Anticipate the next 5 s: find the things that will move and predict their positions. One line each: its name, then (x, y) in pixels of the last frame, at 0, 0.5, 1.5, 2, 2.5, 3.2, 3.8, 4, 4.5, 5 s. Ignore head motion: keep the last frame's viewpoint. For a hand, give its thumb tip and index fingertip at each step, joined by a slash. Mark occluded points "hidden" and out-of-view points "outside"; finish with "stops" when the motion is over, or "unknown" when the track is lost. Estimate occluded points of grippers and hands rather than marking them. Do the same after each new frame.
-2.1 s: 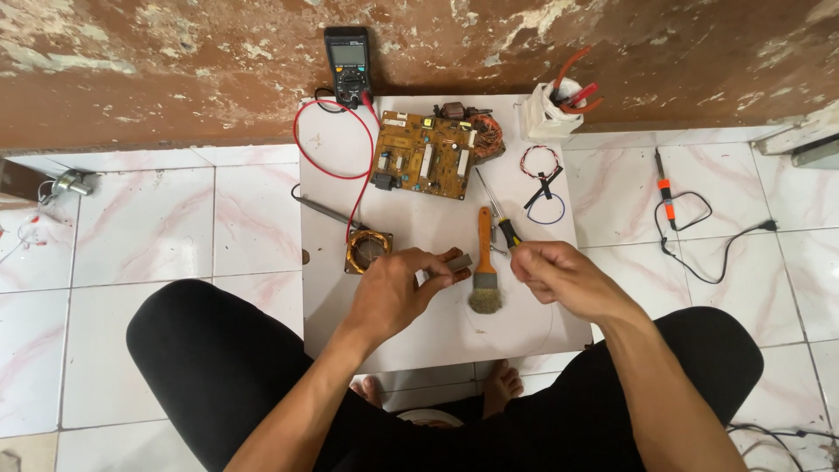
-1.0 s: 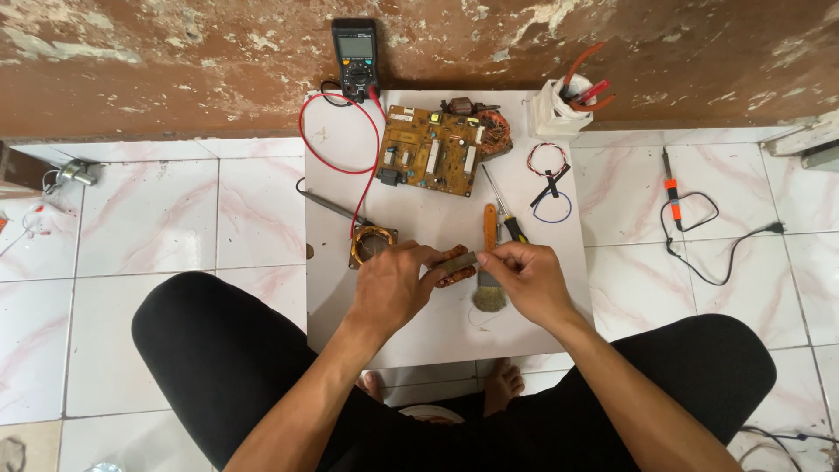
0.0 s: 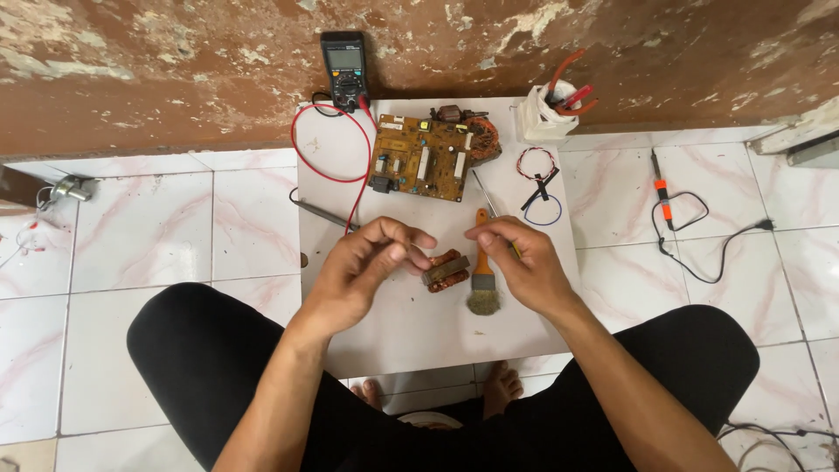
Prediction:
thin copper wire strand: hidden hidden hidden hidden (511, 327) (508, 339) (484, 345) (492, 344) (484, 341) (475, 346)
left hand: (400, 249)/(410, 255) (410, 268)/(421, 214) (438, 288)/(447, 256) (447, 284)/(451, 274) (434, 286)/(432, 263) (445, 265)/(437, 268) (454, 258)/(441, 267) (454, 259)/(443, 265) (451, 246)/(444, 256) (454, 246)/(456, 259)
right hand: (485, 236)/(469, 238) (462, 225)/(438, 242) (535, 62)/(513, 69) (639, 167)/(640, 155) (480, 274)/(481, 278) (484, 273)/(474, 268) (463, 259)/(452, 233) (466, 259)/(451, 251) (469, 250)/(461, 242) (461, 249)/(452, 252)

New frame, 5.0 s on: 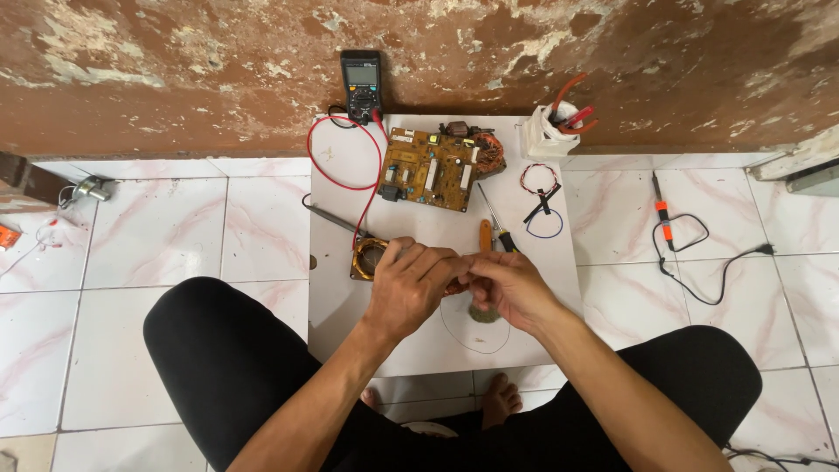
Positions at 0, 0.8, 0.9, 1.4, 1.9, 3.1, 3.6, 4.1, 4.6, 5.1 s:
left hand: (463, 255)/(465, 267) (463, 257)/(459, 270) (461, 254)/(456, 266) (437, 261)/(429, 262) (434, 278)/(431, 273) (439, 268)/(432, 268) (426, 253)/(432, 260) (416, 238)/(427, 216) (444, 300)/(450, 254) (447, 302)/(454, 276)
right hand: (467, 260)/(458, 262) (471, 260)/(466, 263) (469, 266)/(468, 266) (464, 273)/(461, 272) (465, 273)/(463, 273) (465, 269)/(468, 245) (444, 282)/(431, 274) (440, 266)/(424, 274) (614, 172)/(565, 195) (743, 131)/(715, 193)

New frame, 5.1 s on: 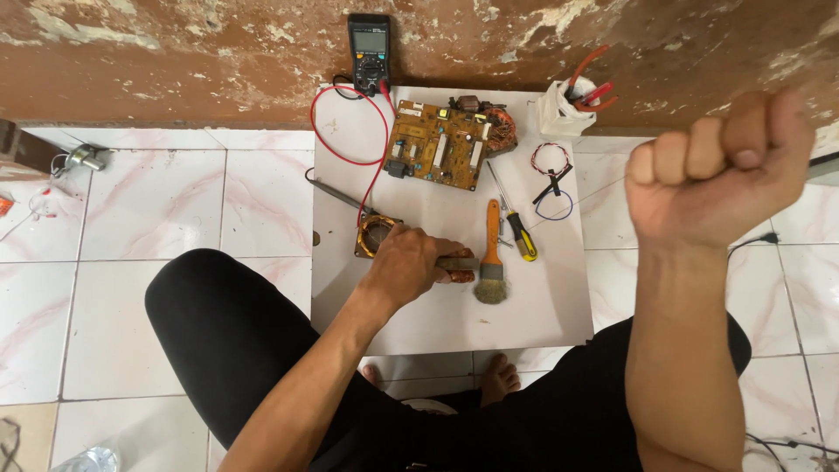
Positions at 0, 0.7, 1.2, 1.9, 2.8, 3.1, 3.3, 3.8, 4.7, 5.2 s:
left hand: (454, 280)/(461, 254) (455, 283)/(464, 256) (465, 276)/(465, 271) (464, 264)/(463, 257) (456, 246)/(458, 240) (458, 248)/(459, 242) (457, 246)/(460, 242) (453, 227)/(455, 225) (440, 247)/(447, 241) (440, 256)/(442, 247)
right hand: (798, 98)/(753, 167) (798, 75)/(766, 135) (578, 201)/(550, 204) (490, 266)/(498, 262) (478, 243)/(471, 246) (481, 249)/(479, 242) (483, 256)/(488, 241) (477, 246)/(482, 231) (482, 259)/(478, 259) (478, 263)/(478, 264)

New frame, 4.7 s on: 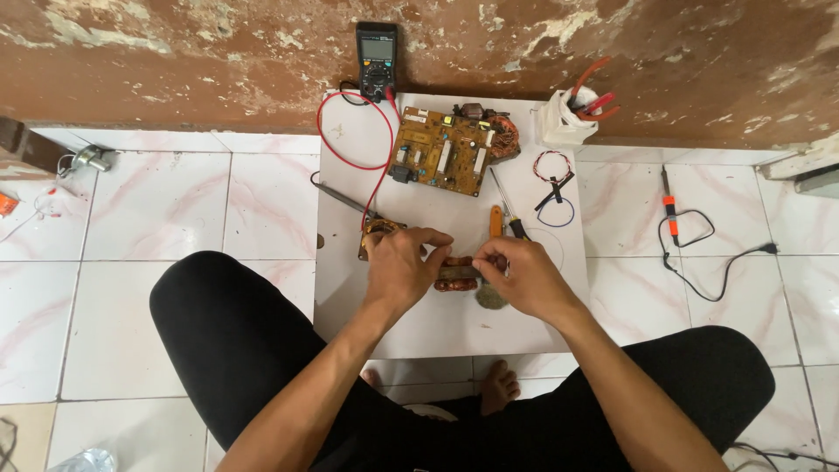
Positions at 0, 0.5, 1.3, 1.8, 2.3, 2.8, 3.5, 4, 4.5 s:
left hand: (441, 252)/(448, 246) (440, 262)/(443, 253) (439, 267)/(443, 261) (452, 271)/(450, 269) (435, 265)/(428, 258) (416, 264)/(418, 256) (447, 257)/(441, 257) (405, 200)/(407, 210) (321, 163)/(333, 163)
right hand: (482, 265)/(479, 265) (479, 269)/(479, 270) (468, 265)/(475, 269) (469, 269)/(469, 269) (517, 238)/(516, 224) (505, 274)/(498, 261) (508, 261)/(497, 258) (491, 237)/(477, 246) (468, 295)/(465, 247)

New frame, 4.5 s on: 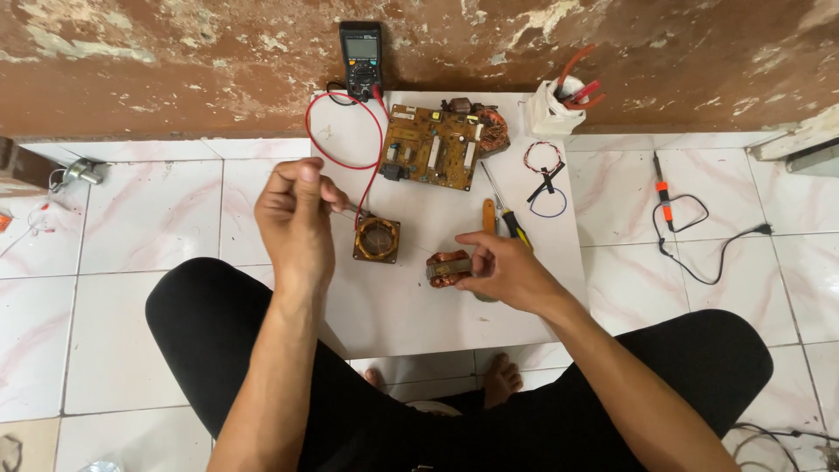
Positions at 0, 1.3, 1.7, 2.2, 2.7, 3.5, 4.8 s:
small motor stator with copper windings: (448, 269) (494, 283) (494, 283) (471, 269) (459, 269) stops
left hand: (308, 165)/(321, 165) (731, 162)/(739, 148) (625, 214)/(621, 135) (474, 284)/(472, 259) (470, 284)/(464, 259) (458, 284)/(454, 254) (435, 260)/(432, 254)
right hand: (462, 291)/(458, 243) (649, 222)/(641, 198) (732, 164)/(700, 176) (669, 154)/(652, 155) (668, 156)/(653, 147) (499, 256)/(501, 260) (503, 239)/(489, 259)

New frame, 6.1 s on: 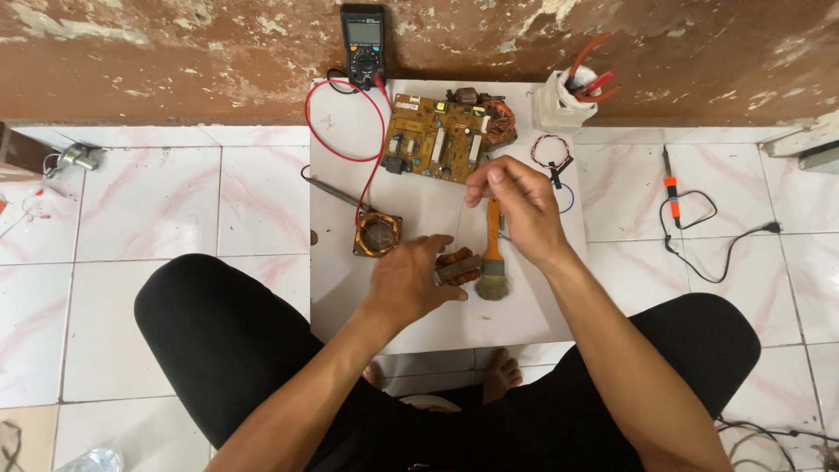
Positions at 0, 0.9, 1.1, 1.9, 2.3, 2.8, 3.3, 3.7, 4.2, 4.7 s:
left hand: (458, 300)/(445, 245) (450, 300)/(463, 273) (450, 300)/(462, 272) (455, 265)/(456, 268) (454, 270)/(460, 267) (446, 274)/(451, 259) (458, 240)/(469, 261) (465, 244)/(469, 265) (473, 247)/(473, 256) (459, 257)/(455, 262)
right hand: (492, 168)/(469, 185) (580, 110)/(562, 122) (593, 107)/(575, 120) (685, 128)/(724, 92) (637, 179)/(614, 151) (514, 262)/(487, 251) (531, 229)/(508, 214) (512, 249)/(502, 226) (488, 252)/(484, 243) (480, 258)/(480, 255)

